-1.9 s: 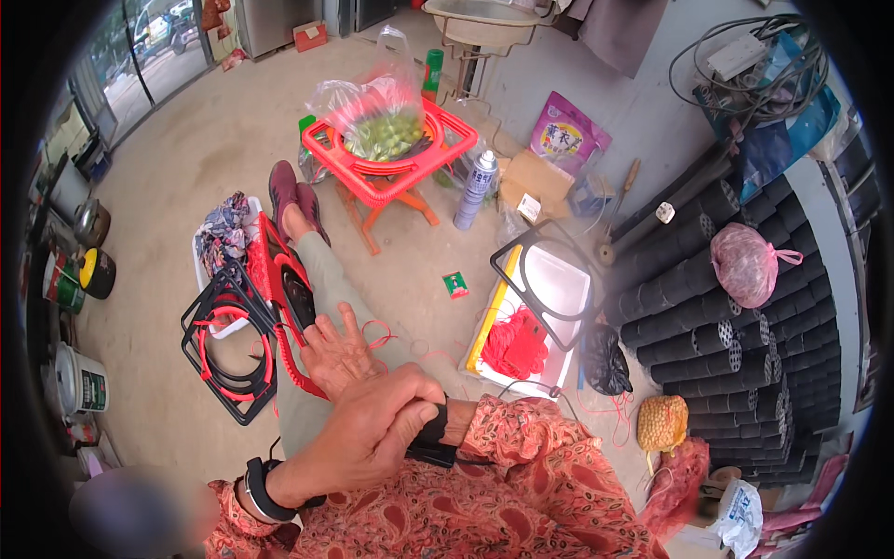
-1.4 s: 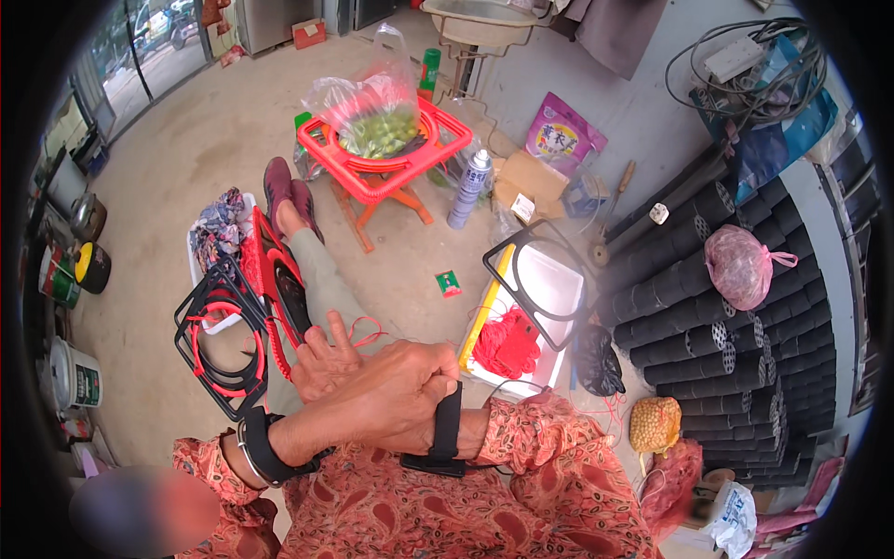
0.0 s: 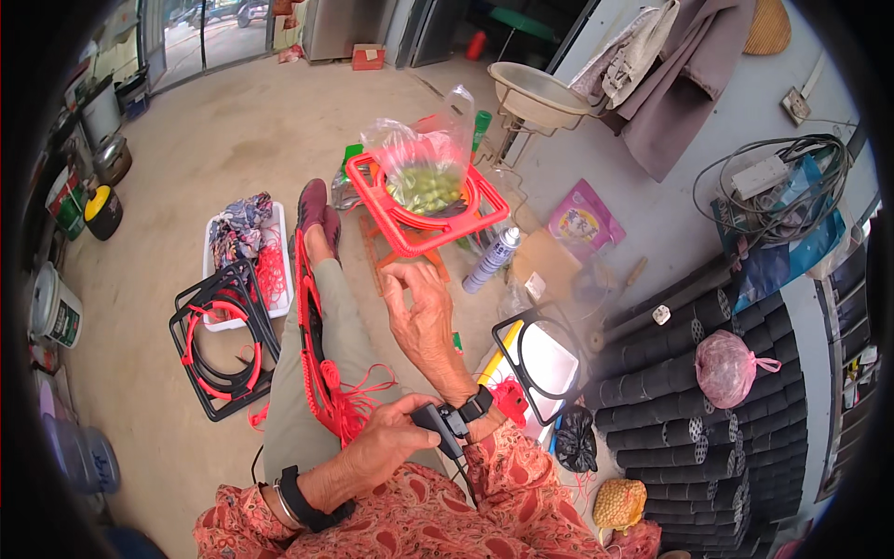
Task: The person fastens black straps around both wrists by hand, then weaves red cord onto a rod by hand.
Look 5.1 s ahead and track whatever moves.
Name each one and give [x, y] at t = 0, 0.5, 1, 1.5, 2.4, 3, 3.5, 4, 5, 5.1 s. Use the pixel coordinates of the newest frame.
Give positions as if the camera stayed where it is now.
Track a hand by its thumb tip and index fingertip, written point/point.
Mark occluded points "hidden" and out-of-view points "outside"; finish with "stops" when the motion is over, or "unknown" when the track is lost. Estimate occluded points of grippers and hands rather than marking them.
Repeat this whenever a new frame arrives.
left hand: [433, 438]/[441, 406] [428, 442]/[430, 420] [442, 439]/[444, 424] [307, 369]/[342, 362] [227, 192]/[246, 188] [310, 236]/[305, 228] [308, 257]/[305, 239] [289, 275]/[289, 266] [417, 418]/[418, 387] [416, 416]/[421, 394]
right hand: [390, 280]/[390, 274] [363, 324]/[358, 306] [364, 352]/[348, 333] [372, 370]/[364, 368] [272, 462]/[271, 422] [260, 437]/[243, 402] [231, 437]/[221, 407] [221, 448]/[216, 426] [400, 244]/[397, 249] [397, 247]/[394, 253]

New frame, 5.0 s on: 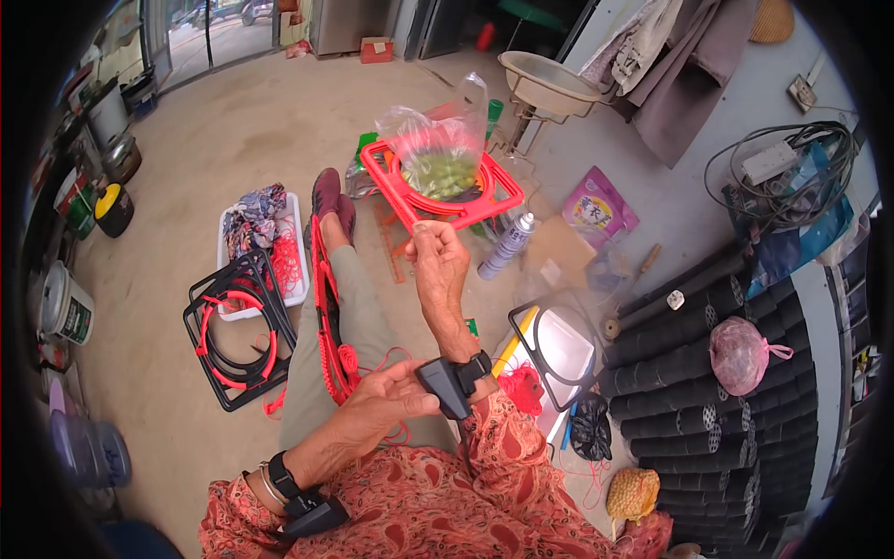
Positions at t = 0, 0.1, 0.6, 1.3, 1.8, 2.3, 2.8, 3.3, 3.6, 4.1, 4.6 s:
bundle of red cord: [348, 369] [348, 369] [348, 369] [348, 369] [354, 380] [359, 394] [358, 393] [406, 302] [489, 332] [422, 338] [341, 350]
left hand: [437, 396]/[437, 367] [436, 394]/[440, 374] [449, 380]/[438, 370] [288, 369]/[309, 373] [309, 346]/[317, 341] [328, 340]/[338, 333] [323, 349]/[330, 339] [347, 362]/[353, 355] [343, 365]/[350, 358] [341, 371]/[349, 367] [346, 370]/[366, 376]
right hand: [419, 225]/[415, 231] [415, 228]/[412, 234] [381, 256]/[383, 248] [393, 354]/[387, 354] [354, 389]/[363, 371] [359, 390]/[362, 375] [358, 385]/[364, 377] [445, 326]/[426, 313] [526, 312]/[505, 316] [449, 361]/[436, 357] [372, 374]/[363, 364]

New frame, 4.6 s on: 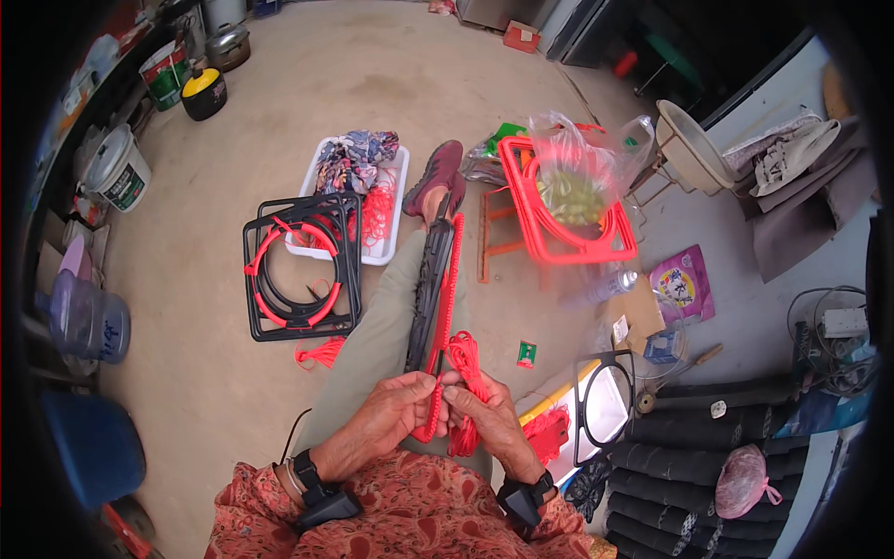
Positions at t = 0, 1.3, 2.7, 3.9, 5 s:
bundle of red cord: [467, 389] [471, 365] [453, 394] [472, 399] [475, 418]
left hand: [426, 377]/[443, 388] [437, 373]/[437, 372] [397, 349]/[391, 359] [416, 380]/[429, 386] [426, 378]/[444, 382]
right hand: [451, 389]/[443, 372] [459, 370]/[458, 355] [415, 385]/[416, 359] [446, 392]/[442, 381] [466, 416]/[476, 430]

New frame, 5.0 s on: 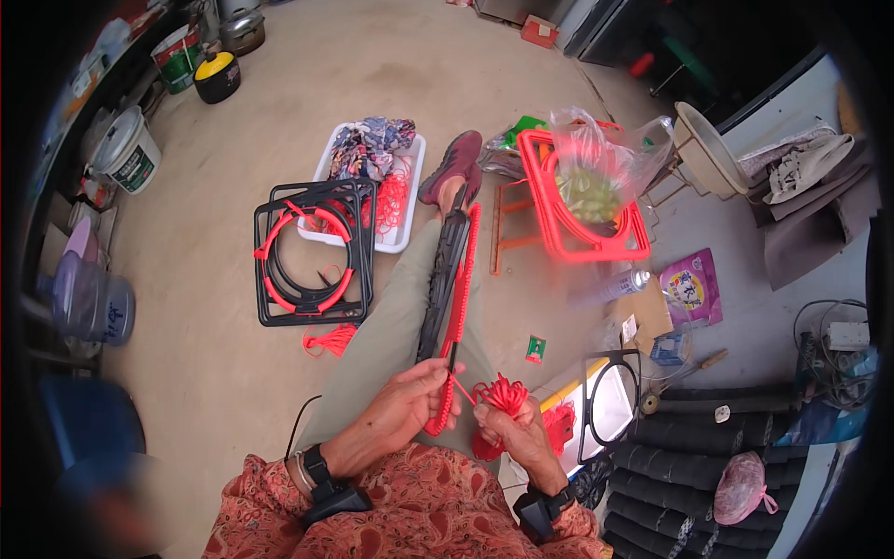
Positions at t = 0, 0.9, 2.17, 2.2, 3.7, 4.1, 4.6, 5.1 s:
black plastic frame partly wrapped in red cord: [447, 307] [445, 311] [469, 301] stops
bundle of red cord: [497, 411] [505, 406] [654, 392] [668, 393] [611, 424] [567, 406] [571, 406] [600, 386]
left hand: [440, 369]/[457, 374] [433, 377]/[455, 383] [474, 330]/[476, 323] [501, 336]/[503, 331] [525, 238]/[554, 253] [396, 169]/[429, 191] [204, 164]/[229, 159] [476, 314]/[487, 331]
right hand: [479, 409]/[488, 424] [494, 399]/[502, 410] [662, 354]/[649, 368] [690, 356]/[679, 370] [631, 388]/[622, 392] [603, 369]/[597, 374] [617, 367]/[610, 370] [637, 346]/[626, 358]

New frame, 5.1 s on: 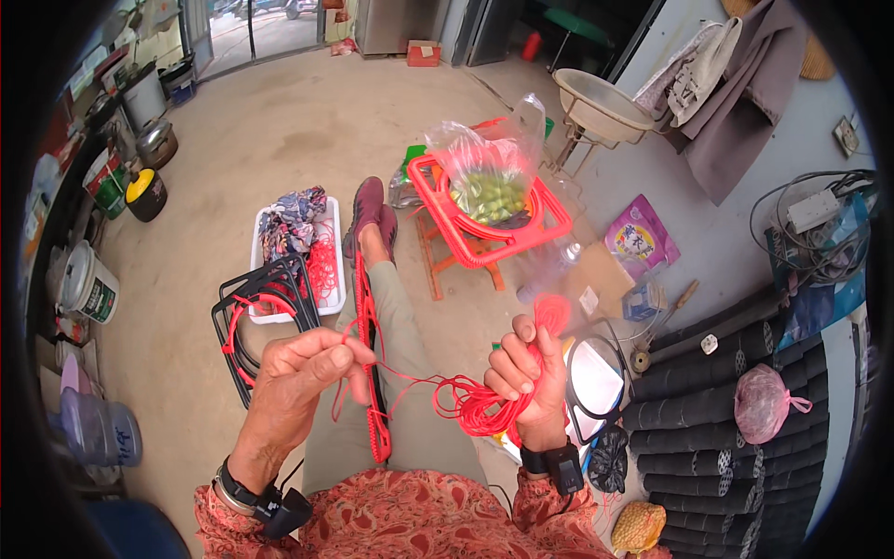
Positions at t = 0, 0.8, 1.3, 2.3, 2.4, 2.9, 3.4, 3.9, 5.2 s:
bundle of red cord: [520, 375] [468, 379] [510, 369] [469, 390] [470, 393] [468, 398] [496, 398] [521, 390] [451, 374]
left hand: [345, 349]/[370, 359] [445, 373]/[453, 369] [418, 379]/[416, 376] [452, 380]/[461, 371] [460, 385]/[465, 376] [445, 361]/[452, 361] [454, 357]/[454, 335] [480, 391]/[482, 398] [431, 362]/[441, 373]
right hand: [546, 325]/[534, 340] [457, 372]/[433, 349] [522, 337]/[507, 334] [492, 358]/[433, 350] [486, 361]/[430, 354] [451, 387]/[438, 376] [468, 395]/[464, 394] [513, 352]/[498, 347] [448, 389]/[444, 373]

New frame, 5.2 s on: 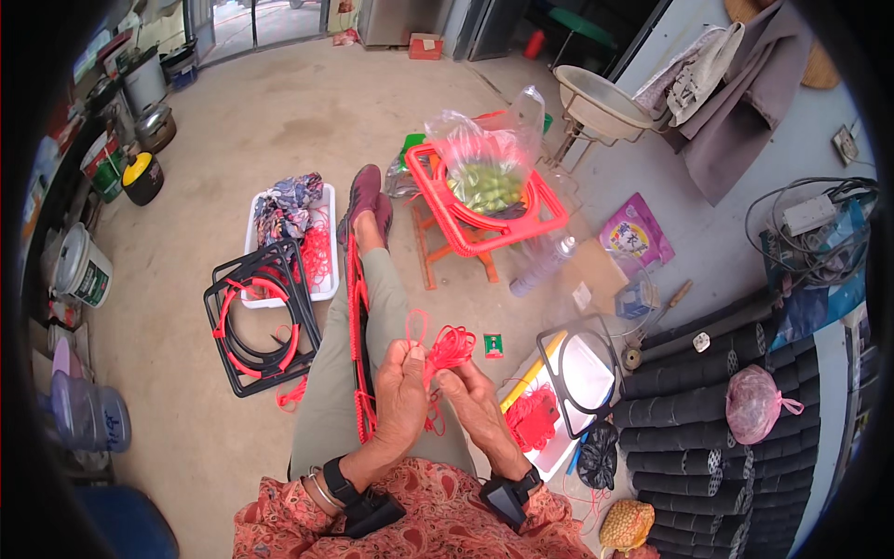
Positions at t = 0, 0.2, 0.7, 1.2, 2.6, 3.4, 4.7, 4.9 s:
bundle of red cord: [441, 361] [441, 363] [435, 397] [432, 400] [436, 401] [438, 404] [437, 398] [437, 397]
left hand: [421, 348]/[431, 359] [420, 356]/[421, 366] [431, 397]/[424, 402] [423, 397]/[420, 399] [428, 407]/[432, 397] [433, 415]/[439, 406] [428, 404]/[425, 401] [428, 403]/[425, 401]
right hand: [438, 375]/[435, 360] [454, 387]/[460, 374] [438, 409]/[439, 407] [438, 409]/[437, 403] [446, 404]/[444, 403] [449, 409]/[445, 410] [441, 411]/[437, 413] [442, 405]/[437, 398]

